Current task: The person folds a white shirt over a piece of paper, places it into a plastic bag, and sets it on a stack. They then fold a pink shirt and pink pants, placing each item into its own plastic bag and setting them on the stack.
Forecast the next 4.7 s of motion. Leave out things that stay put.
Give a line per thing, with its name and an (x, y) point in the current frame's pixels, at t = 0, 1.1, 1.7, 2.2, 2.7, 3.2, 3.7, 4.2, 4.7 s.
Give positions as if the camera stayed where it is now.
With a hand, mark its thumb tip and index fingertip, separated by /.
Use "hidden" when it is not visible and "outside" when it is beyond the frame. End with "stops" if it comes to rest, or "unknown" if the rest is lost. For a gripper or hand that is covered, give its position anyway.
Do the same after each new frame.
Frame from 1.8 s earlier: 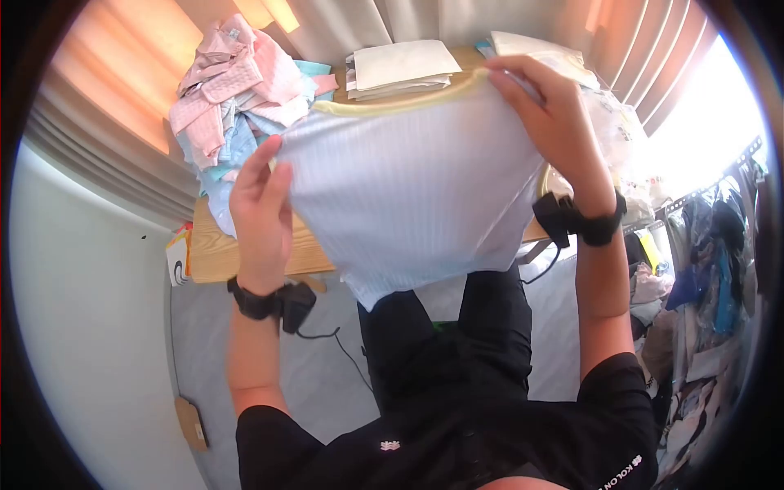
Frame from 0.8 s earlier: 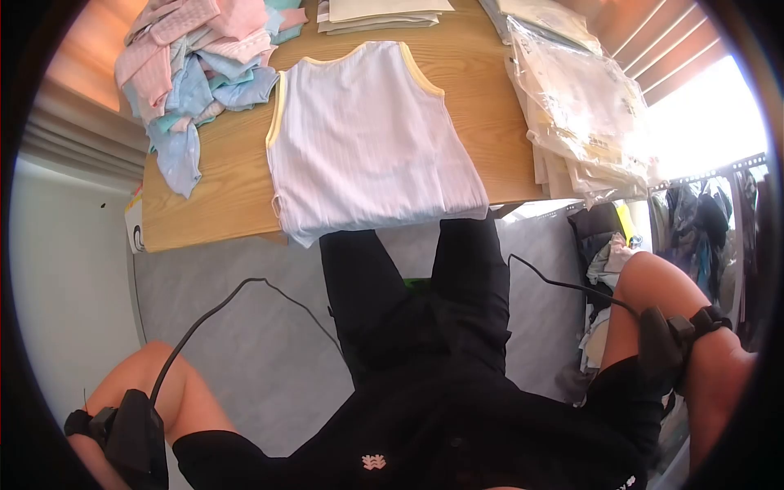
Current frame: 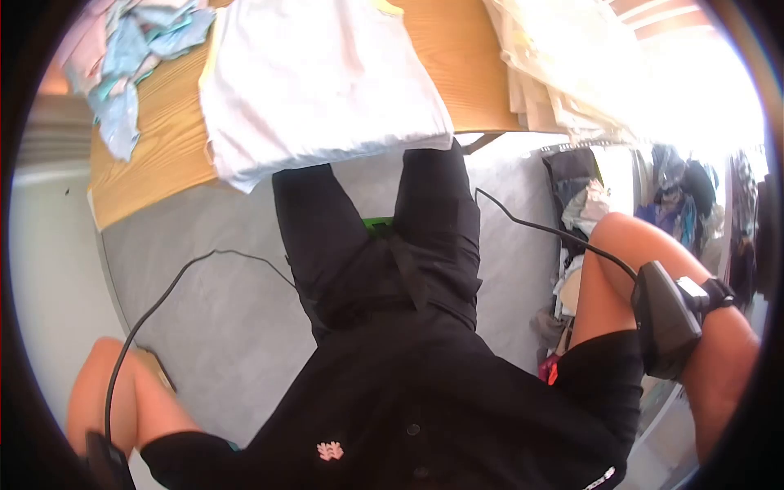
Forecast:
white sleeveless shirt with yellow trim: (318, 86) (318, 86) (331, 56) (339, 51) (333, 51) (332, 49) (332, 50) (330, 107) (348, 136)
plain cream paper sheet: outside outside outside outside outside outside outside (359, 13) (354, 46)

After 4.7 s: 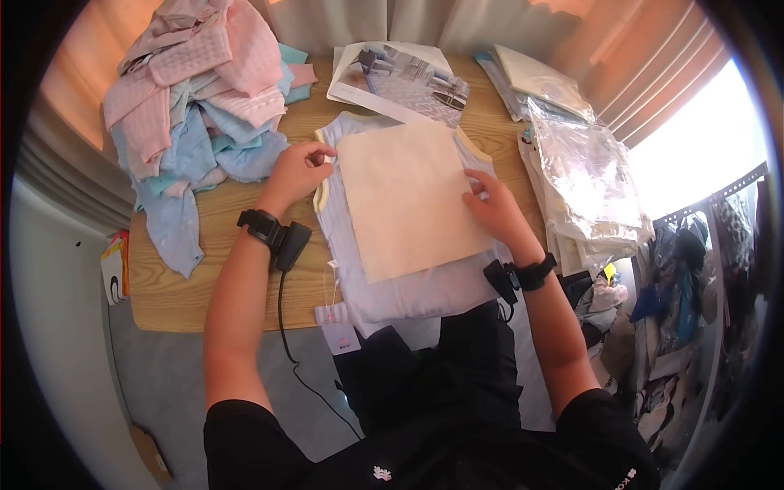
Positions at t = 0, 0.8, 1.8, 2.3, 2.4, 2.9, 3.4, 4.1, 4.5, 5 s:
white sleeveless shirt with yellow trim: (416, 288) (416, 288) (416, 288) (399, 290) (401, 296) (428, 228) (438, 224) (445, 232) stops
plain cream paper sheet: (410, 198) (399, 203) (398, 202) (398, 203) (401, 208) (414, 226) (414, 223) (419, 220) stops
printed photo sheet: (404, 88) (396, 68) (402, 63) stops
left hand: (333, 169)/(330, 157) (340, 175)/(332, 152) (333, 165)/(329, 148) (331, 160)/(325, 138) (332, 161)/(323, 136) (395, 320)/(361, 269) (400, 320)/(366, 275) (398, 310)/(366, 274) (391, 304)/(365, 272) (438, 303)/(433, 270)
right hand: (466, 198)/(466, 175) (460, 90)/(459, 84) (411, 168)/(412, 129) (436, 280)/(457, 225) (443, 287)/(464, 233) (471, 302)/(464, 270) (481, 282)/(483, 251) (487, 283)/(492, 242) (486, 281)/(492, 243) (534, 307)/(556, 283)

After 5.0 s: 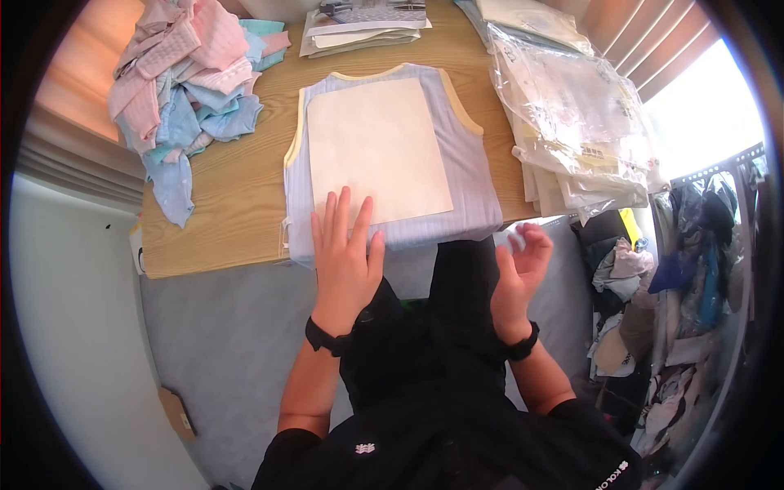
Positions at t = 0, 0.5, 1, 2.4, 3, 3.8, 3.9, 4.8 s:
left hand: (376, 235)/(370, 200) (381, 235)/(377, 204) (381, 236)/(381, 207) (311, 190)/(293, 173) (318, 109)/(307, 115) (333, 101)/(329, 83) (340, 104)/(342, 82) (325, 204)/(313, 182)
right hand: (499, 250)/(528, 223) (481, 235)/(476, 224) (483, 235)/(476, 224) (420, 215)/(411, 183) (405, 222)/(403, 182) (403, 222)/(406, 179) (404, 222)/(406, 178) (407, 216)/(409, 181)

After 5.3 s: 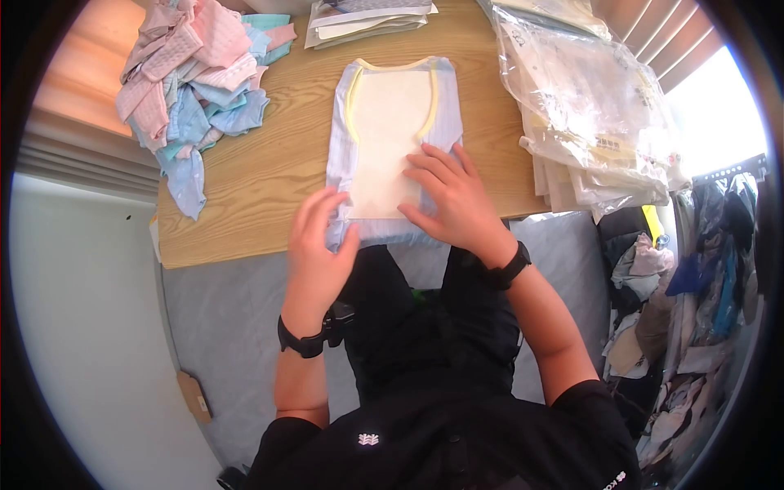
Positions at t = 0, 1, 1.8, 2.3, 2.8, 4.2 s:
white sleeveless shirt with yellow trim: (394, 154) (390, 186) (396, 193) (401, 226) (400, 248) (398, 193)
plain cream paper sheet: (390, 141) (390, 141) (390, 141) (392, 177) (388, 199) (403, 111)
left hand: (354, 228)/(341, 193) (336, 266)/(329, 261) (359, 280)/(355, 267) (363, 331)/(358, 317) (362, 348)/(362, 340) (342, 208)/(327, 194)
right hand: (409, 205)/(414, 176) (469, 230)/(469, 227) (455, 267)/(460, 251) (470, 307)/(466, 291) (478, 335)/(464, 319) (459, 202)/(466, 188)

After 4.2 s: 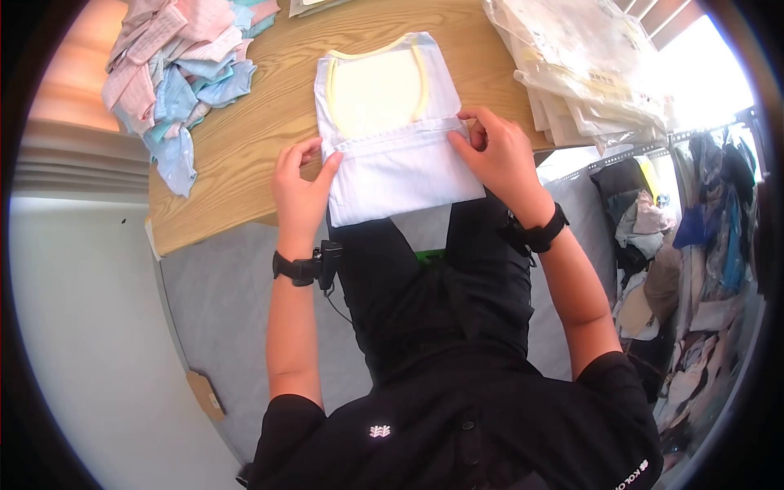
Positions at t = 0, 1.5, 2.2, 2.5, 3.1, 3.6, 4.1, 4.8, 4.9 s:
white sleeveless shirt with yellow trim: (394, 135) (409, 96) (404, 94) (404, 94) (404, 94) (393, 94) (390, 95) (401, 94) (401, 94)
plain cream paper sheet: (376, 94) (376, 94) (376, 94) (376, 94) (376, 94) (382, 56) (389, 52) (394, 56) (394, 56)
clear plastic bag: hidden (575, 28) (286, 128) (154, 166) (258, 141) (239, 152) (243, 149) (252, 169) (263, 181)
left hand: (337, 155)/(320, 143) (355, 148)/(356, 166) (277, 185)/(263, 160) (151, 268)/(135, 257) (287, 196)/(277, 179) (287, 209)/(265, 186) (223, 214)/(219, 211) (248, 241)/(233, 221) (260, 249)/(254, 233)
right hand: (459, 137)/(464, 123) (529, 78)/(537, 50) (367, 263)/(334, 249) (462, 112)/(466, 71) (474, 84)/(472, 56) (415, 124)/(401, 93) (398, 127)/(390, 91) (299, 268)/(272, 212) (308, 251)/(304, 187)

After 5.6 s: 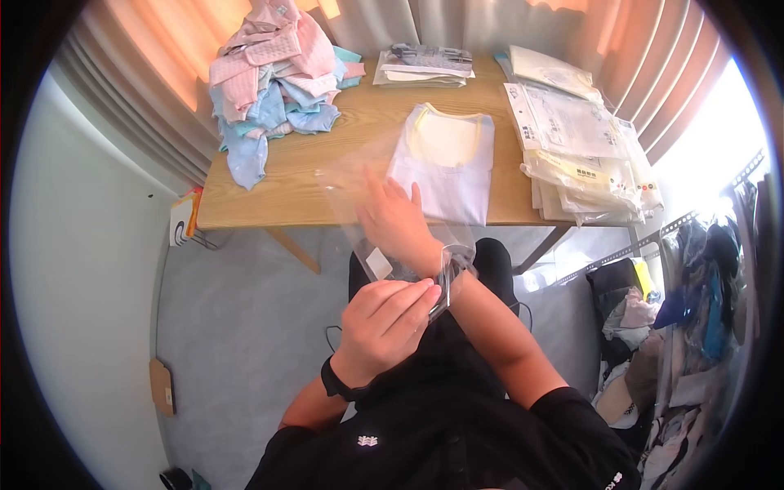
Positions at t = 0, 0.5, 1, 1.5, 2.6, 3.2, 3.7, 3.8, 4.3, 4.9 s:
white sleeveless shirt with yellow trim: (445, 167) (445, 167) (439, 168) (444, 173) (433, 210) (437, 232) (432, 254) (431, 254) (435, 246) (432, 244)
plain cream paper sheet: (446, 138) (446, 138) (441, 140) (448, 144) (466, 205) (472, 240) (469, 266) (468, 265) (472, 258) (469, 258)
clear plastic bag: (392, 218) (388, 195) (313, 174) (322, 197) (303, 203) (319, 170) (350, 174) (353, 175) (354, 165) (358, 173)
left hand: (420, 304)/(432, 289) (372, 254)/(369, 243) (289, 220)/(294, 207) (314, 246)/(306, 236) (310, 235)/(309, 236) (331, 191)/(329, 180) (376, 193)/(375, 186) (379, 197)/(379, 189) (364, 219)/(363, 198) (363, 235)/(369, 224)
right hand: (362, 212)/(369, 168) (359, 205)/(371, 154) (461, 131)/(455, 113) (457, 136)/(464, 120) (484, 209)/(476, 210) (480, 260)/(474, 250) (480, 281)/(472, 268) (479, 279)/(471, 267) (478, 278)/(471, 267) (471, 282)/(469, 269)

